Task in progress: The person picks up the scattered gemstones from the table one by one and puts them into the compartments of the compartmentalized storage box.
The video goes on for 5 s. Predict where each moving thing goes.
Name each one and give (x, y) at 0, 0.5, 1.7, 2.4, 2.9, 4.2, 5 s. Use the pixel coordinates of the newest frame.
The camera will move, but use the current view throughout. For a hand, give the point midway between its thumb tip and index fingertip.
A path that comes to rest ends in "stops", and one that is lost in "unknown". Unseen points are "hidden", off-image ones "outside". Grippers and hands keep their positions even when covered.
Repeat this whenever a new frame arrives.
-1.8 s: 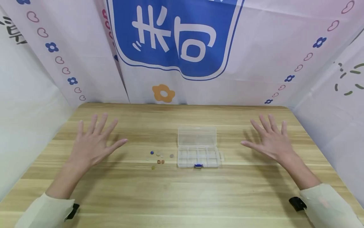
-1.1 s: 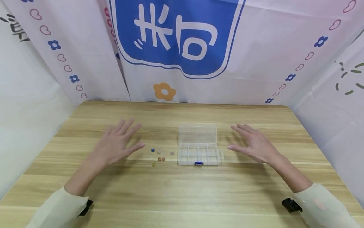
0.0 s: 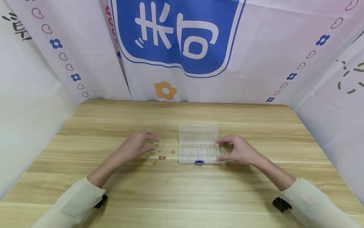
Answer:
pale gray gemstone: (160, 149) (160, 149) (161, 149) (170, 143) (180, 142) (209, 143) (211, 149)
left hand: (152, 145) (155, 147) (157, 149) (164, 144) (174, 142) (204, 145) (209, 145)

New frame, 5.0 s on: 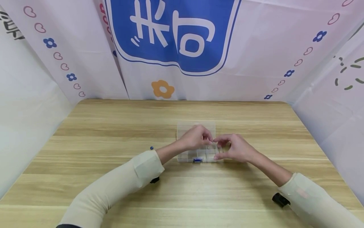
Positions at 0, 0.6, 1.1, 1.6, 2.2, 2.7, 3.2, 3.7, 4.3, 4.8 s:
blue gemstone: (152, 148) (152, 148) (152, 148) (152, 148) (152, 148) (151, 148) (151, 147) (152, 146) (156, 143) (161, 140)
left hand: (207, 144) (192, 139) (172, 139) (158, 143) (147, 146) (147, 147) (146, 148) (147, 147) (150, 144) (156, 141)

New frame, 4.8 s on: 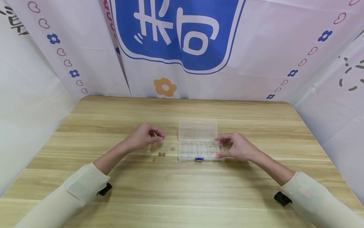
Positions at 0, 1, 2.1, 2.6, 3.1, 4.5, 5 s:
blue gemstone: (163, 137) (181, 141) (204, 144) (211, 146) (215, 154) stops
left hand: (158, 139) (175, 143) (198, 145) (205, 148) (208, 149) (166, 142) (149, 147)

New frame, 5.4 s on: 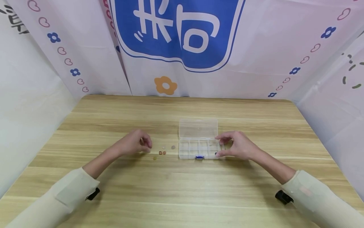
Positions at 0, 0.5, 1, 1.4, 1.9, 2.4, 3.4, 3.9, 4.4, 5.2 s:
clear yellowish gemstone: (151, 151) (151, 149) (152, 147) (156, 142) (161, 140) (164, 138) (181, 137) (188, 137) (196, 141) (202, 140)
left hand: (146, 150) (146, 150) (147, 148) (150, 144) (155, 141) (158, 140) (175, 139) (183, 139) (190, 142) (196, 141)

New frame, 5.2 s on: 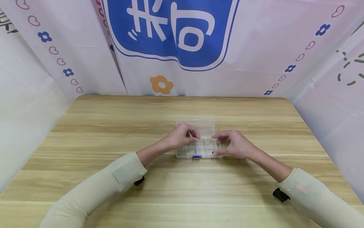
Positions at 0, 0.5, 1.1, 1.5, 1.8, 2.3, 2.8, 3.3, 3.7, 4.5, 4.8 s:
pale pink gemstone: (169, 147) (169, 147) (169, 147) (169, 147) (169, 147) (169, 147) (171, 146) (170, 144) (170, 142) (175, 139) (177, 138)
left hand: (193, 141) (196, 140) (188, 140) (175, 141) (166, 141) (164, 144) (167, 148) (166, 145) (165, 143) (170, 141) (172, 140)

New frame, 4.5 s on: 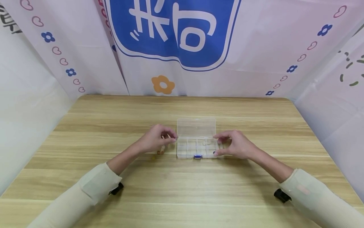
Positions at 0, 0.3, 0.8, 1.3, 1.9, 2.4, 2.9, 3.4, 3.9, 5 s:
pale pink gemstone: (176, 139) (178, 138) (181, 137) (186, 138) (195, 142) (199, 144) (200, 144) (202, 146) (204, 153) (204, 153)
left hand: (171, 141) (173, 139) (176, 139) (181, 140) (189, 144) (193, 145) (195, 145) (197, 147) (196, 146) (168, 145)

